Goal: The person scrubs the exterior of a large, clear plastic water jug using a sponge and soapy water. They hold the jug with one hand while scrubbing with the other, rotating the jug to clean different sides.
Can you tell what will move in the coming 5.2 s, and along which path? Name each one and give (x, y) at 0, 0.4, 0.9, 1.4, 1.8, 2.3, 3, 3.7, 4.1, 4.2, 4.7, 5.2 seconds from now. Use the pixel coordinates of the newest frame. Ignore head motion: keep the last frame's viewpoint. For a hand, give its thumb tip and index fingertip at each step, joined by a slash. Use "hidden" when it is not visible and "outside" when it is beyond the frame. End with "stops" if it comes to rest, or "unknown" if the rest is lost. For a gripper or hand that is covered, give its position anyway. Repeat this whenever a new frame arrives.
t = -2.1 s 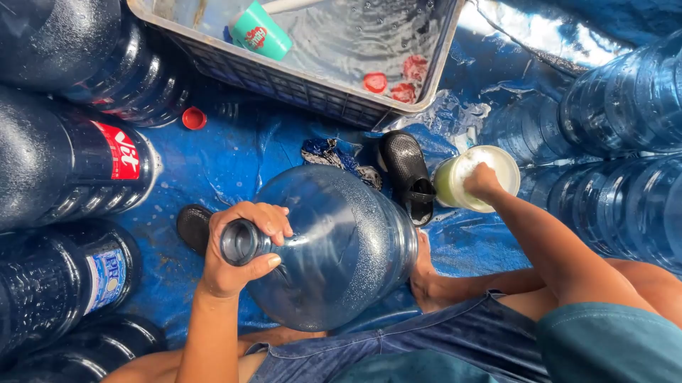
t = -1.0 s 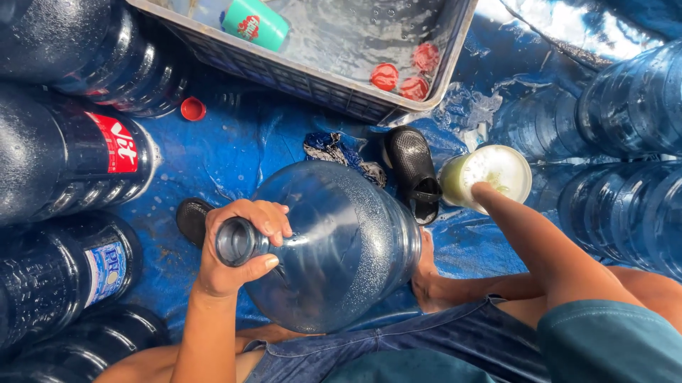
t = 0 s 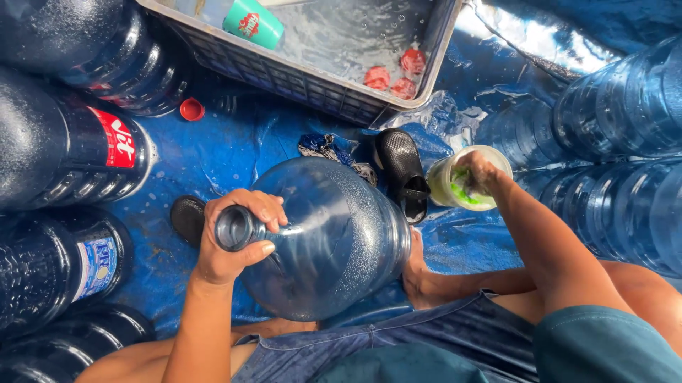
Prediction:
large clear plastic water jug: (318, 237) (312, 232) (300, 230) (300, 231) (298, 218) (275, 220) (277, 222) (275, 221) (271, 217) (271, 217) (274, 221) (277, 224)
dark scrubbing sponge: hidden hidden (467, 187) (473, 180) (455, 170) (312, 200) (293, 196) (307, 226) (314, 221) (298, 197) (294, 258) (332, 213)
left hand: (275, 243)/(263, 227) (269, 235)/(256, 218) (244, 234)/(231, 213) (248, 233)/(234, 210) (260, 195)/(227, 175) (241, 177)/(199, 158) (246, 181)/(226, 168) (233, 182)/(211, 171) (228, 179)/(207, 167) (228, 178)/(207, 167) (237, 187)/(217, 175) (241, 187)/(217, 174)
right hand: (454, 169)/(450, 173) (461, 184)/(467, 180) (456, 170)/(455, 165) (464, 179)/(466, 172) (450, 194)/(452, 166) (319, 228)/(314, 189) (314, 225)/(281, 198) (319, 275)/(284, 249) (324, 251)/(298, 222) (314, 235)/(288, 205) (329, 251)/(297, 231) (336, 238)/(310, 220)

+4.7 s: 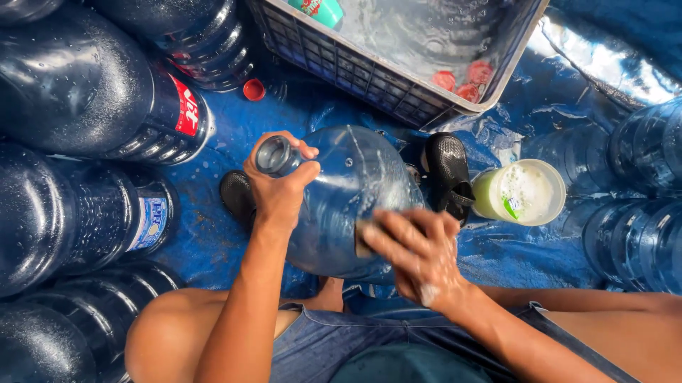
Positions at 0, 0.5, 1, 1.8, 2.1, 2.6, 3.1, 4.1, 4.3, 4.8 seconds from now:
large clear plastic water jug: (346, 202) (345, 207) (349, 209) (360, 206) (366, 201) (352, 200) (353, 205) (356, 213) (358, 218) (352, 212)
dark scrubbing sponge: (367, 238) (407, 200) (378, 181) (366, 210) (345, 181) (373, 173) (355, 252) (350, 240) (402, 165) (359, 255)
left hand: (315, 166)/(301, 151) (315, 167)/(298, 151) (327, 170)/(309, 154) (354, 164)/(338, 153) (338, 152)/(322, 129) (322, 143)/(291, 125) (317, 159)/(296, 146) (338, 181)/(318, 163) (339, 184)/(322, 168) (324, 176)/(307, 160)
right hand: (399, 236)/(375, 212) (405, 226)/(387, 203) (402, 218)/(362, 186) (376, 231)/(370, 180) (349, 192)/(358, 149) (404, 213)/(362, 172) (404, 251)/(369, 228) (400, 230)/(356, 215) (415, 206)/(378, 181) (393, 260)/(373, 235)

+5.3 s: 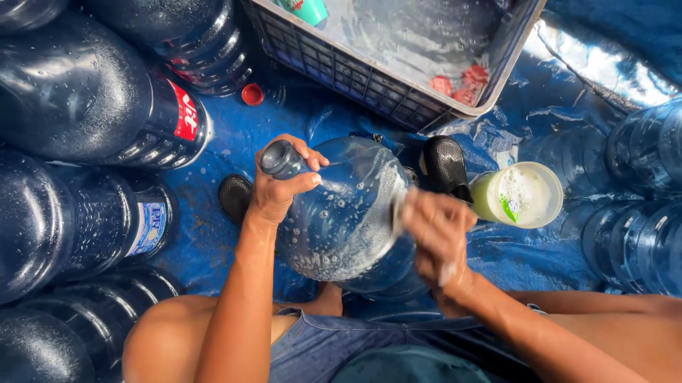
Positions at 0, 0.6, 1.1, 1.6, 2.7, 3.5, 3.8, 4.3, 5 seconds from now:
large clear plastic water jug: (344, 213) (353, 210) (361, 214) (354, 211) (350, 217) (354, 208) (355, 208) (355, 210) (348, 207)
dark scrubbing sponge: (401, 212) (357, 227) (366, 158) (379, 154) (394, 170) (346, 247) (341, 237) (371, 179) (413, 183)
left hand: (325, 175)/(308, 157) (345, 175)/(328, 161) (348, 170)/(331, 113) (318, 137)/(283, 118) (313, 157)/(293, 143) (330, 171)/(314, 151) (329, 169)/(313, 149) (334, 167)/(319, 150) (319, 167)/(300, 154)
right hand: (407, 232)/(381, 211) (408, 223)/(355, 199) (366, 193)/(370, 151) (407, 201)/(368, 143) (408, 208)/(382, 178) (397, 238)/(352, 214) (386, 250)/(348, 216) (401, 231)/(357, 189) (414, 217)/(397, 192)

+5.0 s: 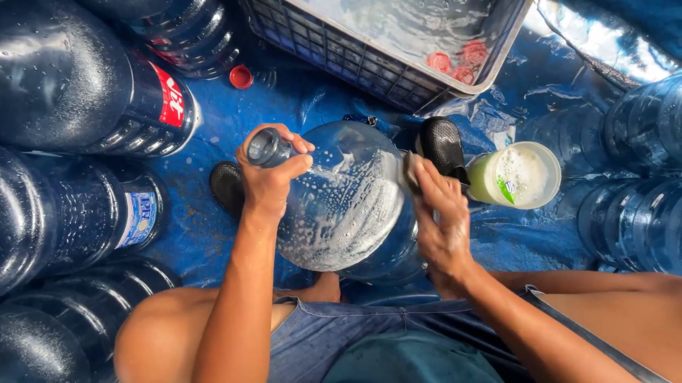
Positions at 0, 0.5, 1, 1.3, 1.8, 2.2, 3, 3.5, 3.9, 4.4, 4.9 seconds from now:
large clear plastic water jug: (343, 199) (349, 203) (363, 198) (369, 194) (354, 189) (341, 194) (343, 196) (346, 196) (344, 197) (343, 199) (351, 207)
dark scrubbing sponge: (410, 173) (366, 251) (404, 147) (349, 131) (359, 182) (393, 164) (372, 169) (348, 243) (347, 231) (386, 193) (370, 198)
left hand: (312, 158)/(292, 144) (319, 185)/(308, 161) (355, 174)/(335, 120) (348, 170)/(316, 103) (327, 141)/(279, 104) (303, 133)/(266, 118) (310, 143)/(283, 125) (318, 154)/(292, 134) (318, 156)/(291, 134) (316, 159)/(290, 137) (334, 188)/(314, 163)
right hand: (411, 208)/(394, 183) (414, 239)/(374, 215) (391, 190)/(393, 144) (361, 160)/(355, 116) (411, 206)/(366, 154) (407, 199)/(379, 169) (399, 201)/(373, 170) (397, 232)/(356, 205) (391, 222)/(349, 201) (402, 238)/(383, 194) (399, 224)/(365, 194)

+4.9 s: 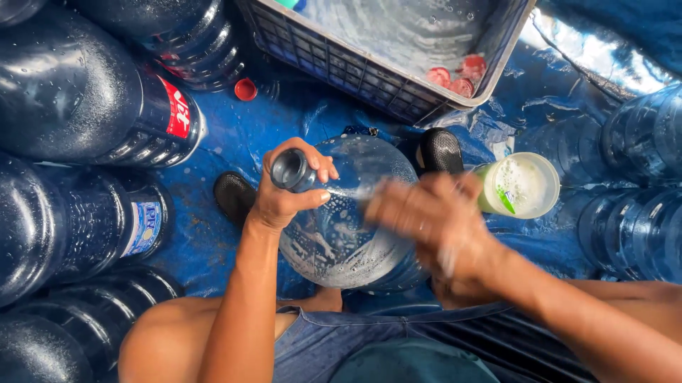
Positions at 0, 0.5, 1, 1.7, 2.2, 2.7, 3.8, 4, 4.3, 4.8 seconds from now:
large clear plastic water jug: (352, 213) (352, 211) (367, 208) (349, 199) (341, 203) (346, 204) (348, 204) (347, 210) (342, 204) (338, 199)
dark scrubbing sponge: (371, 204) (367, 214) (371, 140) (349, 227) (407, 172) (342, 243) (328, 195) (368, 161) (365, 190) (378, 211)
left hand: (335, 195)/(316, 170) (337, 200)/(327, 171) (362, 190)/(337, 115) (317, 145)/(274, 120) (309, 153)/(287, 138) (304, 154)/(283, 139) (320, 170)/(300, 152) (328, 172)/(309, 155) (318, 168)/(297, 150) (301, 160)/(280, 143)
right hand: (400, 230)/(366, 200) (410, 245)/(373, 202) (382, 188)/(373, 132) (396, 235)/(362, 199) (410, 209)/(393, 179) (385, 240)/(353, 224) (379, 222)/(336, 184) (385, 200)/(347, 166) (396, 215)/(363, 181) (398, 229)/(380, 207)

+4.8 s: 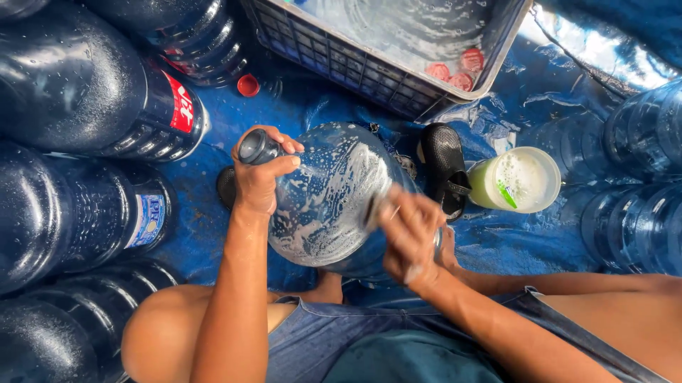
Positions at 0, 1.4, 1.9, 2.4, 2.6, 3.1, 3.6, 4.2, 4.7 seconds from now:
large clear plastic water jug: (338, 199) (340, 207) (336, 212) (337, 210) (349, 213) (363, 209) (352, 206) (342, 216) (339, 213)
dark scrubbing sponge: (377, 210) (351, 203) (387, 216) (357, 232) (372, 166) (339, 152) (378, 154) (395, 179) (360, 199)
left hand: (301, 161)/(281, 144) (318, 196)/(304, 175) (309, 197)/(294, 176) (305, 197)/(290, 174) (322, 201)/(310, 177) (352, 183)/(314, 110) (320, 156)/(277, 129) (312, 162)/(291, 148) (307, 160)/(287, 145)
right hand: (398, 228)/(379, 206) (400, 216)/(353, 194) (406, 237)/(375, 210) (401, 241)/(369, 217) (401, 206)/(358, 177) (359, 172)/(353, 143) (406, 201)/(373, 157) (407, 213)/(380, 186) (395, 218)/(367, 197)

